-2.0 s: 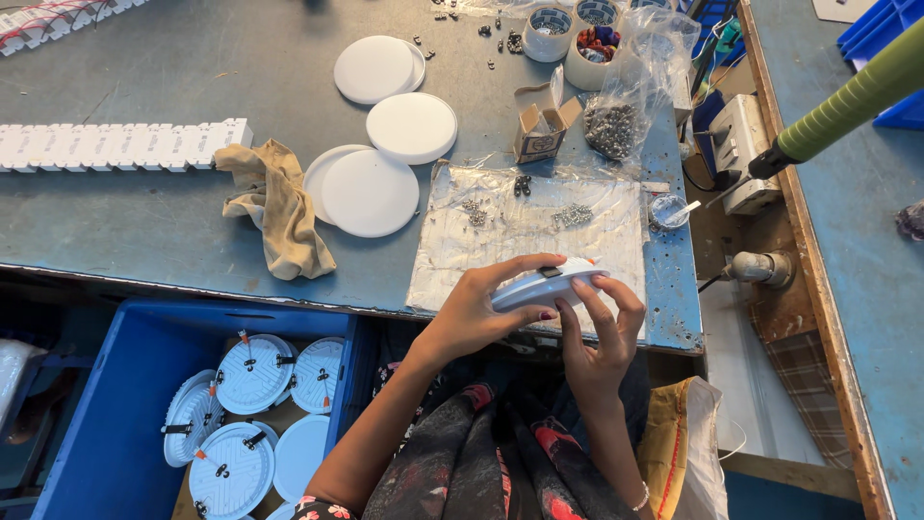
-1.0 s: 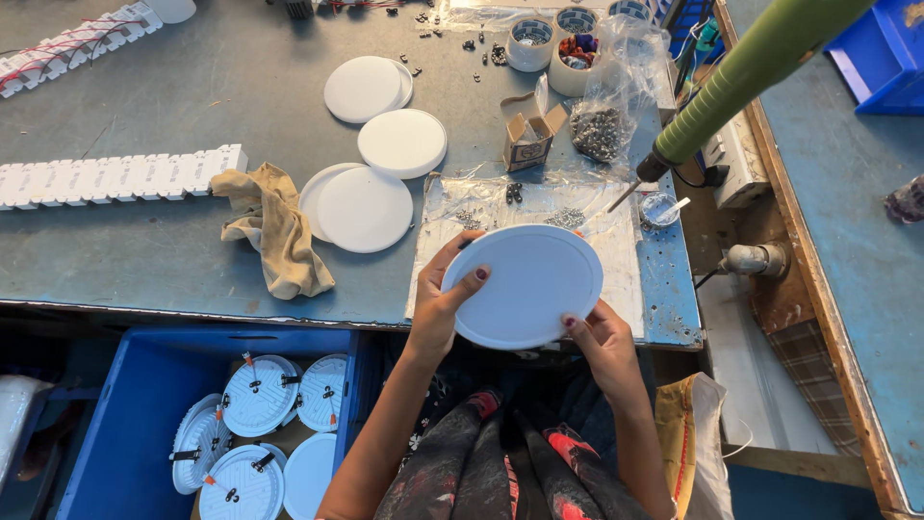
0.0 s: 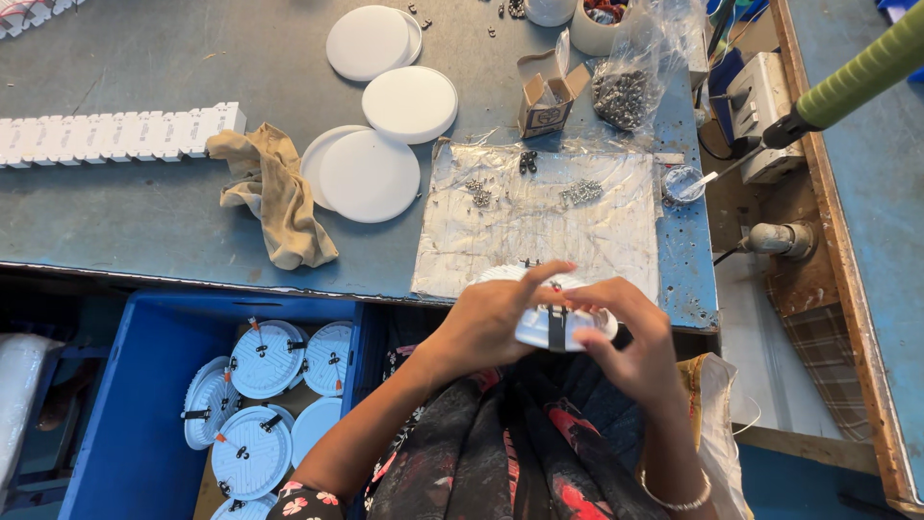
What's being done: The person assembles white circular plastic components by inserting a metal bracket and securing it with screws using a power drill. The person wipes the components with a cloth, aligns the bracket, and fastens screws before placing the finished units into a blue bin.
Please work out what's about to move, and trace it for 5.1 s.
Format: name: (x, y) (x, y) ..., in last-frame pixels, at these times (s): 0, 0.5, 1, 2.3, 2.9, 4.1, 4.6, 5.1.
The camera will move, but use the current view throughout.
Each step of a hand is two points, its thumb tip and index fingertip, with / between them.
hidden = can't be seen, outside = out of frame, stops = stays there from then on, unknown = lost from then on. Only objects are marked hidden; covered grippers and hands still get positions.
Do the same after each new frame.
white round plastic fixture with metal clips: (549, 315) (547, 307) (547, 301) (556, 308) (558, 306) (545, 292) (542, 290) (559, 294)
left hand: (556, 344)/(567, 263) (557, 331)/(561, 257) (550, 324)/(541, 239) (551, 336)/(566, 302) (547, 332)/(567, 299) (567, 313)/(576, 267) (567, 311)/(568, 268) (561, 314)/(566, 275)
right hand: (569, 327)/(571, 296) (577, 274)/(576, 294) (570, 255)/(572, 285) (580, 198)/(576, 188) (575, 198)/(577, 193) (576, 298)/(580, 299) (574, 289)/(578, 286) (784, 76)/(884, 24)

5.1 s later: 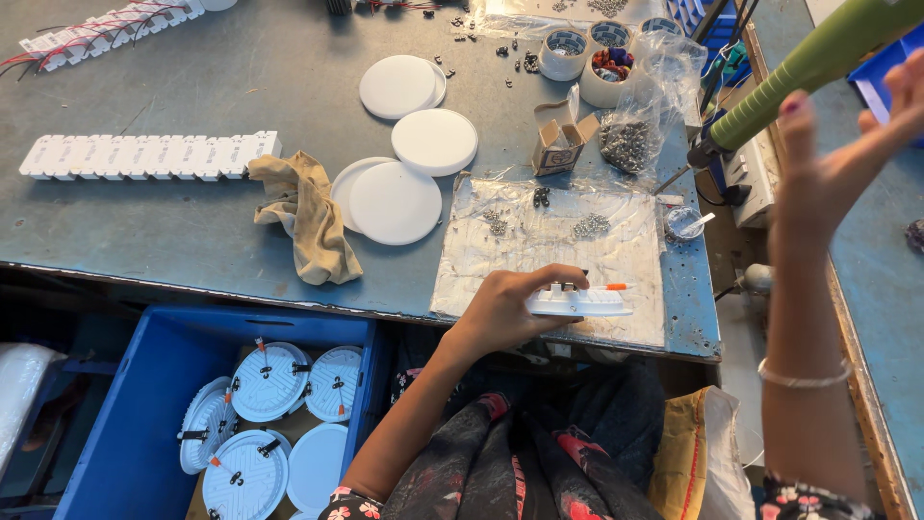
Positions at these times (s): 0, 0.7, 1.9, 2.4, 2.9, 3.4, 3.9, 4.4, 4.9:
white round plastic fixture with metal clips: (573, 302) (570, 311) (564, 315) (566, 312) (570, 305) (576, 296) (582, 297) (557, 287) (534, 276)
green electric screwdriver: (794, 75) (830, 300) (769, 313) (763, 311) (771, 304) (776, 292) (768, 290) (819, 225) (774, 97)
left hand: (575, 321)/(580, 284) (565, 328)/(577, 293) (568, 336)/(585, 302) (570, 332)/(586, 297) (579, 322)/(587, 289) (591, 311)/(594, 279) (595, 315)/(603, 284) (563, 305)/(542, 248) (484, 266)/(482, 238)
right hand: (774, 114)/(855, 75) outside/(900, 285) outside/(856, 329) outside/(854, 331) outside/(861, 326) outside/(863, 298) outside/(869, 287) outside/(859, 185) (766, 258)/(801, 232)

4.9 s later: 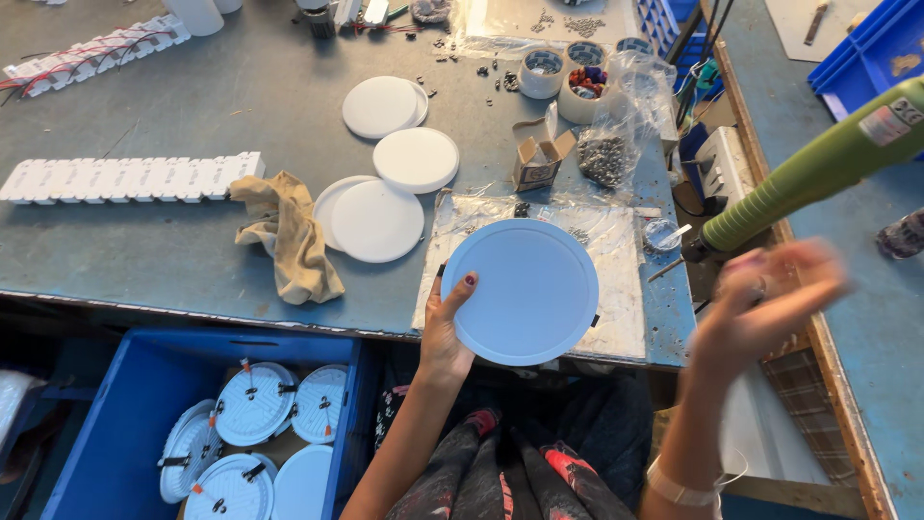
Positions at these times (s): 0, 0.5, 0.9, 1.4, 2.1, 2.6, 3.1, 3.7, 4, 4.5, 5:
white round plastic fixture with metal clips: (520, 292) (541, 300) (534, 322) (528, 329) (527, 328) (538, 329) (538, 326) (537, 322) (533, 324) (523, 327) (523, 327)
left hand: (471, 282)/(469, 255) (523, 310)/(468, 258) (535, 344)/(548, 273) (537, 347)/(529, 289) (531, 346)/(534, 301) (530, 349)/(540, 319) (535, 344)/(541, 320) (536, 345)/(540, 321) (539, 342)/(543, 316) (544, 341)/(546, 313) (543, 339)/(547, 308)
right hand: (741, 272)/(773, 246) (571, 328)/(585, 286) (543, 348)/(541, 295) (538, 304)/(543, 311) (538, 285)/(537, 315) (586, 233)/(576, 237) (558, 248)/(558, 241) (579, 281)/(572, 278) (572, 335)/(559, 330) (554, 339)/(550, 338) (555, 334)/(560, 333)

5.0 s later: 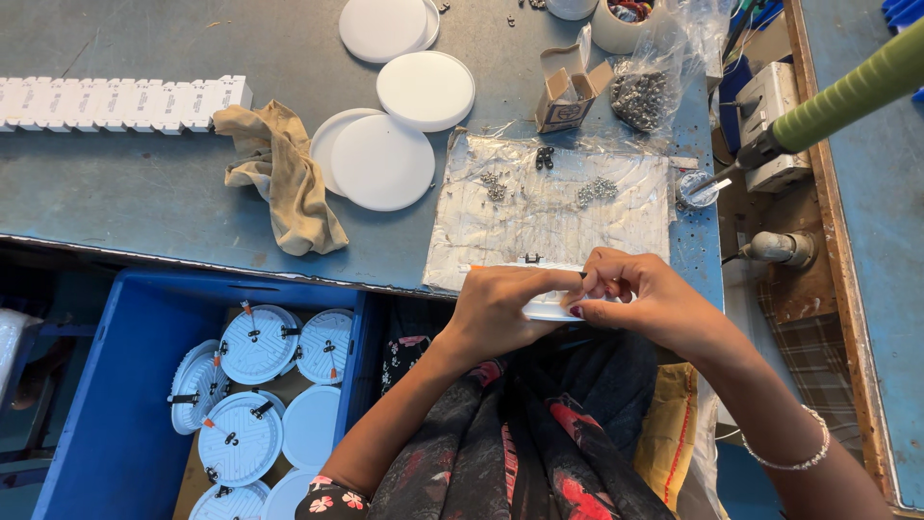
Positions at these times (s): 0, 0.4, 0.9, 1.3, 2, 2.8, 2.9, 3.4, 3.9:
green electric screwdriver: (837, 101) (837, 101) (837, 101) (901, 169) (838, 409) (820, 364) (816, 359) (812, 385) (823, 362)
right hand: (582, 310)/(587, 309) (584, 307)/(588, 305) outside outside/(904, 109) outside/(902, 334) outside/(912, 299) outside/(909, 297) outside/(861, 312) outside/(855, 307)

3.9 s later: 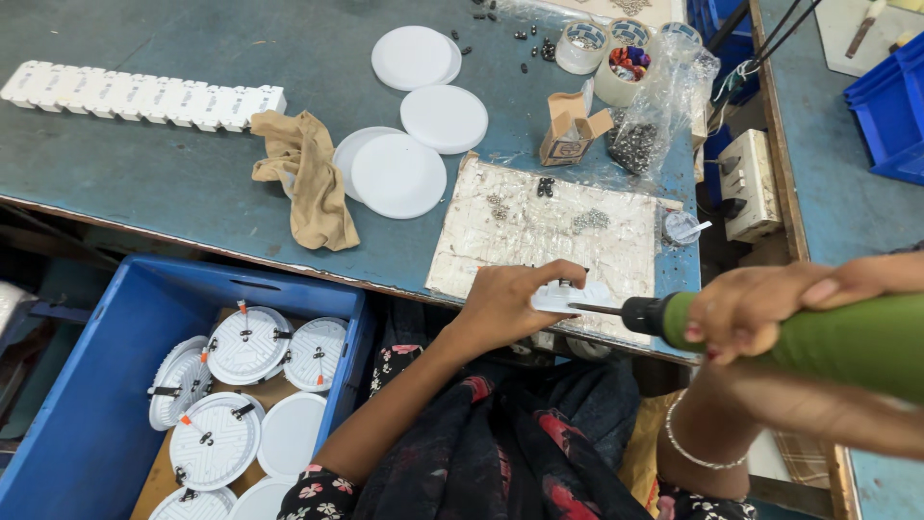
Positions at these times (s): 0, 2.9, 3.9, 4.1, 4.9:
white round plastic fixture with metal clips: (566, 296) (291, 427) (283, 411) stops
green electric screwdriver: (787, 332) hidden (801, 80) stops
left hand: (576, 315)/(578, 282) (310, 446)/(305, 424) (360, 400)/(360, 411) (378, 388)/(378, 399) (324, 390)/(324, 396)

